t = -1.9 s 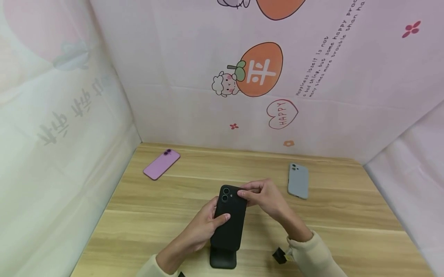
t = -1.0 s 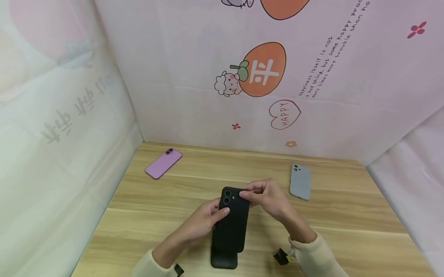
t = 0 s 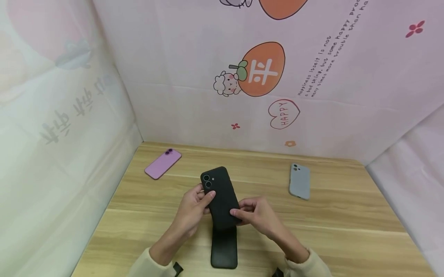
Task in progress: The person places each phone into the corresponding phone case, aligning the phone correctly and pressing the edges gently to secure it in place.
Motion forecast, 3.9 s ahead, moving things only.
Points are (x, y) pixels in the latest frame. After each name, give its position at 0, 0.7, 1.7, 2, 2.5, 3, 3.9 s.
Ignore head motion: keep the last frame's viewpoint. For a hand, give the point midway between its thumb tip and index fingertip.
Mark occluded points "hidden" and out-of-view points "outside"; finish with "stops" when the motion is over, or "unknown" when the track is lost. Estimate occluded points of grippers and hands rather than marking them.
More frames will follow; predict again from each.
phone in black case: (221, 198) (222, 196) (226, 199) (228, 203) (231, 211) (229, 206) (224, 195)
left hand: (221, 188) (220, 190) (223, 195) (225, 196) (229, 204) (226, 200) (221, 192)
right hand: (235, 212) (244, 202) (251, 200) (252, 202) (254, 206) (251, 201) (246, 204)

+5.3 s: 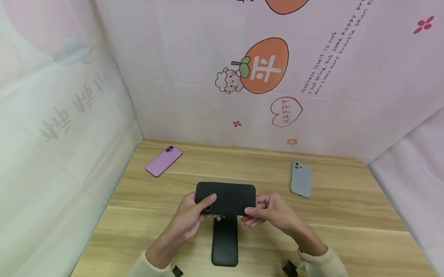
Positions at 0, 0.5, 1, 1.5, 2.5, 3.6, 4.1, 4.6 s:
phone in black case: (225, 199) (232, 216) (229, 224) (214, 216) (194, 230) stops
left hand: (222, 193) (230, 208) (228, 214) (212, 212) (195, 227) (193, 223) (192, 220) (191, 220)
right hand: (248, 212) (244, 209) (236, 220) (225, 216) (208, 235) (207, 229) stops

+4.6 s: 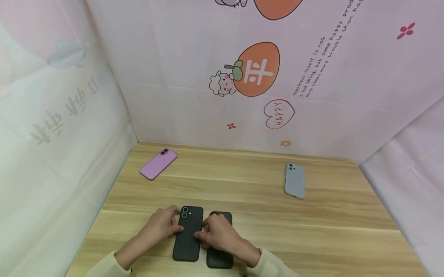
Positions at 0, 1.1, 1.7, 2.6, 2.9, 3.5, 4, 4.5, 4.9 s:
pink phone: (159, 165) (159, 165) (159, 165) (161, 163) (162, 165) (163, 167) (161, 166) (163, 168) (177, 175)
left hand: (185, 222) (158, 179) (154, 166) (162, 167) (162, 166) (165, 165) (164, 164) (169, 165) (183, 171)
right hand: (201, 231) (277, 185) (301, 184) (301, 179) (300, 180) (297, 178) (300, 183) (302, 183) (291, 179)

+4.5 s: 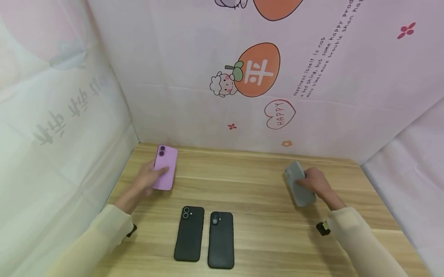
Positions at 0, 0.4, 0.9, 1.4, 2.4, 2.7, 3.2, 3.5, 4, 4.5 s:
pink phone: (164, 168) (178, 175) (196, 185) (207, 195) (215, 198) (218, 199) (218, 199) (218, 198) hidden hidden
light blue phone case: (300, 184) (289, 183) (268, 182) (249, 185) (222, 191) (219, 190) (218, 191) (219, 195) (226, 204) (226, 208)
left hand: (170, 165) (184, 171) (203, 180) (213, 189) (217, 181) (221, 183) (220, 184) (223, 188) (231, 197) (232, 199)
right hand: (303, 184) (292, 179) (269, 176) (250, 177) (225, 182) (223, 182) (229, 179) (239, 171) (230, 175) (229, 178)

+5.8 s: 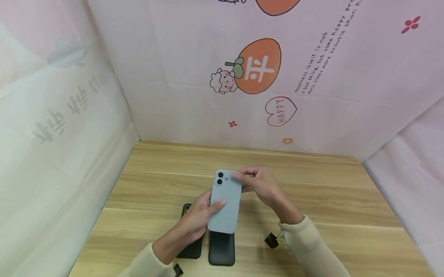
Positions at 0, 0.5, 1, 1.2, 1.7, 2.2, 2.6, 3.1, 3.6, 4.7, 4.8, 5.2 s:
light blue phone case: (225, 202) (225, 201) (226, 202) (227, 204) (223, 199) (217, 191) (218, 193) (221, 205) (226, 215) (219, 195) stops
left hand: (230, 194) (230, 194) (231, 195) (229, 193) (224, 189) (216, 183) (218, 184) (219, 189) (223, 200) (211, 184) stops
right hand: (237, 177) (237, 177) (238, 179) (237, 180) (233, 183) (229, 197) (230, 199) (234, 209) (236, 214) (244, 188) stops

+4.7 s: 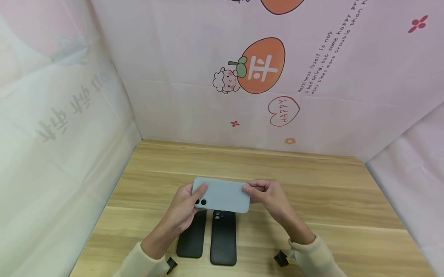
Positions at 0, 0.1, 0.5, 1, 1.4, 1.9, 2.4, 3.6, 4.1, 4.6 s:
light blue phone case: (221, 195) (221, 195) (222, 196) (224, 195) (223, 195) (220, 192) (218, 191) (219, 193) (228, 210) (233, 209)
left hand: (213, 184) (213, 184) (214, 185) (215, 184) (215, 184) (211, 182) (208, 180) (211, 182) (225, 196) (231, 193)
right hand: (247, 189) (247, 189) (248, 189) (249, 189) (249, 188) (246, 192) (240, 198) (242, 201) (238, 203) (242, 202)

